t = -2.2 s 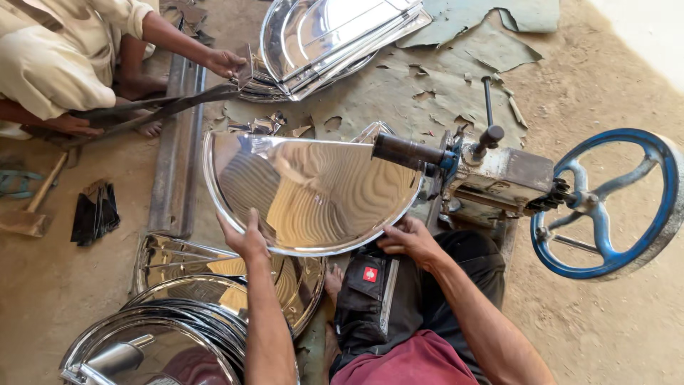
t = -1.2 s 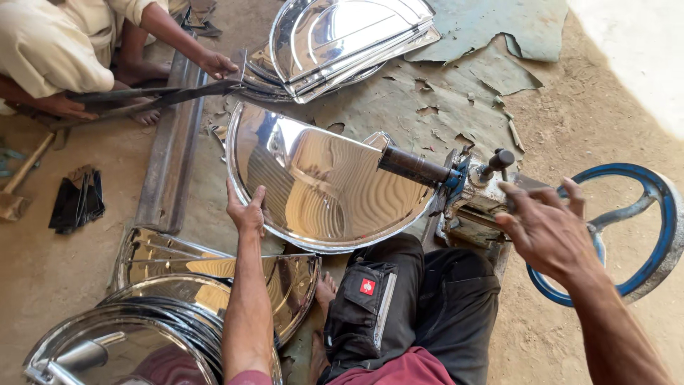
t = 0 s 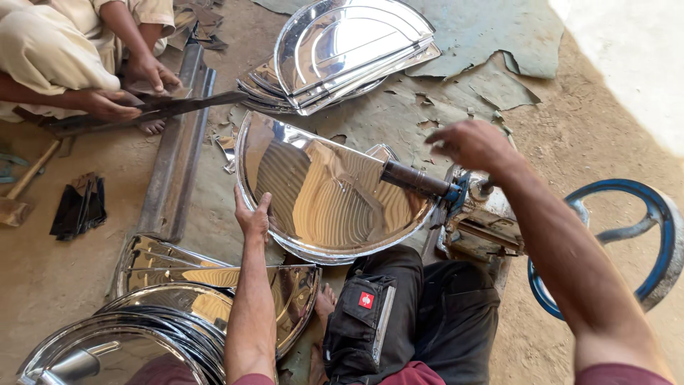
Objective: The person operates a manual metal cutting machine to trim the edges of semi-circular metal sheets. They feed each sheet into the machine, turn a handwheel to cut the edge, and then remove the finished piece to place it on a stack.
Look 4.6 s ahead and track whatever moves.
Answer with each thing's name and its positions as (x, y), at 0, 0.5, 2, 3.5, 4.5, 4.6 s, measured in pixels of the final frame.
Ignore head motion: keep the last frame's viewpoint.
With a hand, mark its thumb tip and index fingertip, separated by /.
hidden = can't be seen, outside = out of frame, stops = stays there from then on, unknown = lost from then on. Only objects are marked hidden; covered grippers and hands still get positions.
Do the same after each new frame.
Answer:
semi-circular shiny metal sheet: (326, 192) (327, 190) (321, 204) (320, 207) (306, 201) (307, 201)
blue spoked handwheel: (606, 246) (606, 246) (606, 246) (606, 246) (594, 258) (590, 255)
metal screw lever with knob: (470, 163) (526, 197) (475, 203) (517, 176) (507, 222) (507, 222)
left hand: (269, 193)/(237, 180) (269, 195)/(237, 181) (242, 214)/(258, 222) (263, 214)/(229, 204) (251, 203)/(241, 201) (250, 206)/(245, 207)
right hand: (433, 151)/(430, 145) (562, 208)/(557, 235) (494, 191)/(474, 198) (536, 140)/(530, 134) (641, 193)/(683, 194) (630, 202)/(655, 209)

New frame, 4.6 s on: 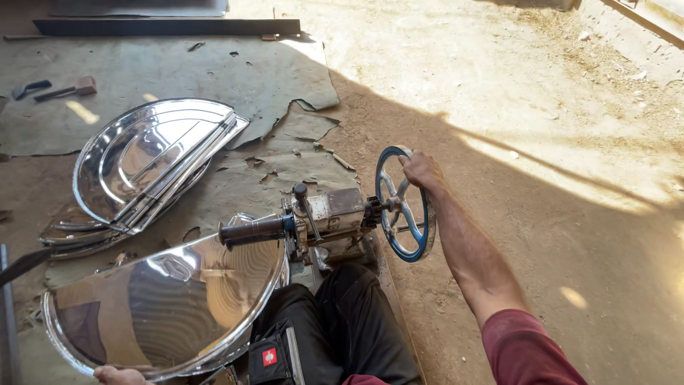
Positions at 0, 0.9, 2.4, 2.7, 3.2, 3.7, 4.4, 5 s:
semi-circular shiny metal sheet: (173, 303) (177, 293) (176, 295) (180, 293) (188, 298) (191, 293) (201, 284) (199, 278)
left hand: (104, 349)/(101, 354) (93, 363)/(121, 353) (85, 364)/(120, 362) (93, 369)/(123, 364) (116, 367)/(140, 358) (84, 377)/(118, 371) (108, 376)/(131, 361) (84, 367)/(109, 353)
right hand: (395, 158)/(412, 154) (377, 211)/(400, 196) (397, 161)/(410, 166) (410, 177)/(420, 177) (407, 183)/(426, 173) (397, 159)/(411, 165) (415, 190)/(432, 178) (409, 175)/(418, 168)

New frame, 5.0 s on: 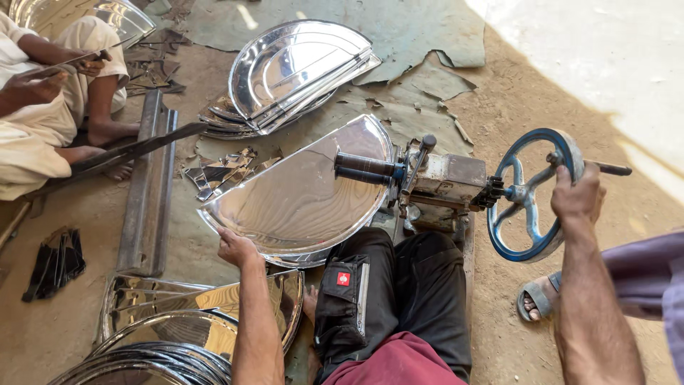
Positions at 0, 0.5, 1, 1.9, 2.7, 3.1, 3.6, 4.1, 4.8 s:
semi-circular shiny metal sheet: (308, 192) (318, 194) (324, 191) (330, 182) (334, 172) (334, 166) (332, 160) (334, 154) (329, 148)
left hand: (216, 225)/(232, 222) (244, 243)/(230, 255) (248, 201)/(243, 209) (268, 216)/(262, 224) (294, 218)/(294, 216) (313, 221)/(313, 217) (329, 224)/(325, 218) (329, 212)/(328, 209) (339, 211)/(334, 209)
right hand: (561, 167)/(577, 163) (575, 194)/(612, 187) (561, 162)/(571, 165) (559, 157)/(577, 157) (556, 152)/(573, 151) (560, 193)/(570, 194) (556, 147)/(578, 139) (562, 187)/(579, 182) (550, 149)/(558, 159)

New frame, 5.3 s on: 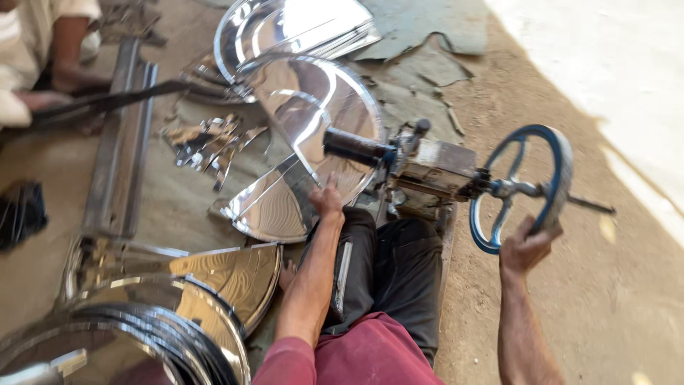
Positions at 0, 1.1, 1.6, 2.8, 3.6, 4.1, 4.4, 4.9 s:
semi-circular shiny metal sheet: (318, 115) (310, 118) (317, 116) (310, 113) (308, 114) (303, 113) (302, 117) (308, 114)
left hand: (334, 170)/(328, 170) (340, 169)/(334, 176) (338, 170)/(319, 179) (342, 167)/(332, 173) (343, 158)/(326, 174) (281, 135)/(295, 144) (291, 118)/(272, 137) (292, 117)/(285, 123)
right hand: (533, 213)/(548, 215) (546, 164)/(560, 164) (549, 167)/(556, 168) (548, 176)/(554, 181) (549, 199)/(552, 208) (565, 168)/(596, 164) (553, 157)/(566, 157) (555, 162)/(570, 160)

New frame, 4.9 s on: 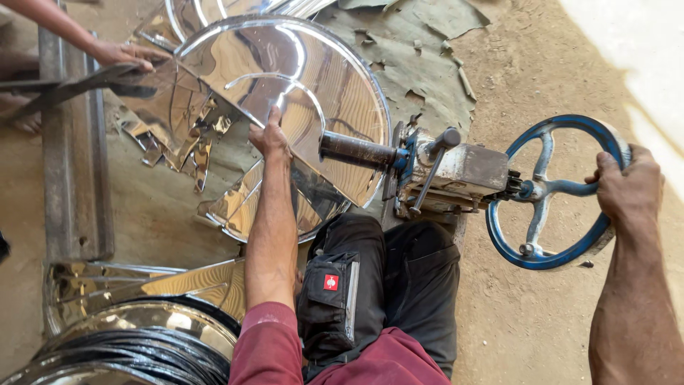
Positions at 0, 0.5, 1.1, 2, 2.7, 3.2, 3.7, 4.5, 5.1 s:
semi-circular shiny metal sheet: (294, 98) (286, 89) (287, 93) (286, 91) (218, 105) (96, 349) outside stops
semi-circular shiny metal sheet: (299, 203) (299, 203) (299, 203) (299, 203) (299, 203) (299, 203) (299, 203) (281, 186) (188, 302)
metal screw lever with knob: (432, 174) (432, 174) (432, 174) (421, 147) (464, 174) (443, 137) (444, 135) (450, 144) (456, 166)
left hand: (274, 103)/(267, 109) (271, 97)/(258, 111) (271, 94)/(259, 94) (303, 120)/(289, 102) (237, 148)/(219, 127) outside (157, 280)/(155, 280) (271, 216)/(252, 204) (146, 300)/(104, 273)
right hand: (603, 158)/(619, 153) (599, 195)/(617, 191) (587, 221)/(595, 226) (413, 145)/(410, 142) (460, 152)/(453, 174) (414, 160)/(423, 151) (414, 160)/(423, 148) (420, 165)/(429, 158) (368, 191)/(376, 164)

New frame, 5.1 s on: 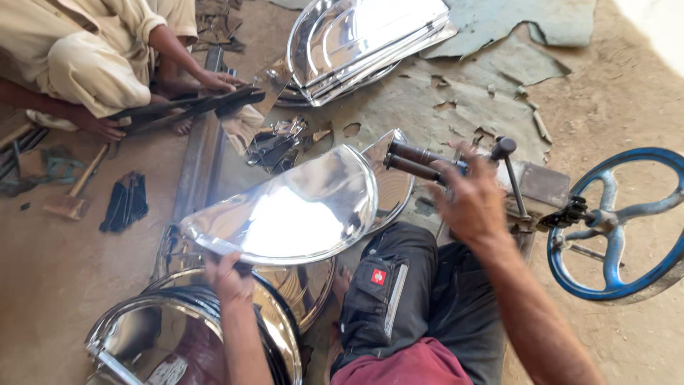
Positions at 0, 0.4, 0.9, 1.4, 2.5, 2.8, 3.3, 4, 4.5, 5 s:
semi-circular shiny metal sheet: (289, 212) (286, 255) (312, 207) (326, 190) (313, 173) (303, 160) (351, 134) (363, 141) (337, 157) (303, 171)
metal screw lever with knob: (513, 180) (513, 180) (513, 180) (513, 180) (500, 161) (507, 169) (507, 183) (504, 209) (509, 176) (511, 173)
left hand: (238, 256)/(215, 229) (204, 328)/(193, 303) (277, 255)/(251, 255) (284, 205)/(252, 204) (282, 193)/(255, 183) (281, 189)/(256, 180) (283, 196)/(259, 183) (277, 202)/(254, 190) (271, 195)/(256, 184) (262, 193)/(248, 183)
right hand: (427, 193)/(437, 171) (368, 208)/(360, 207) (391, 201)/(389, 198) (411, 206)/(408, 208) (468, 167)/(475, 188) (489, 210)/(491, 184) (461, 224)/(469, 223) (466, 240)/(469, 247) (479, 209)/(482, 217) (483, 203)/(488, 208)

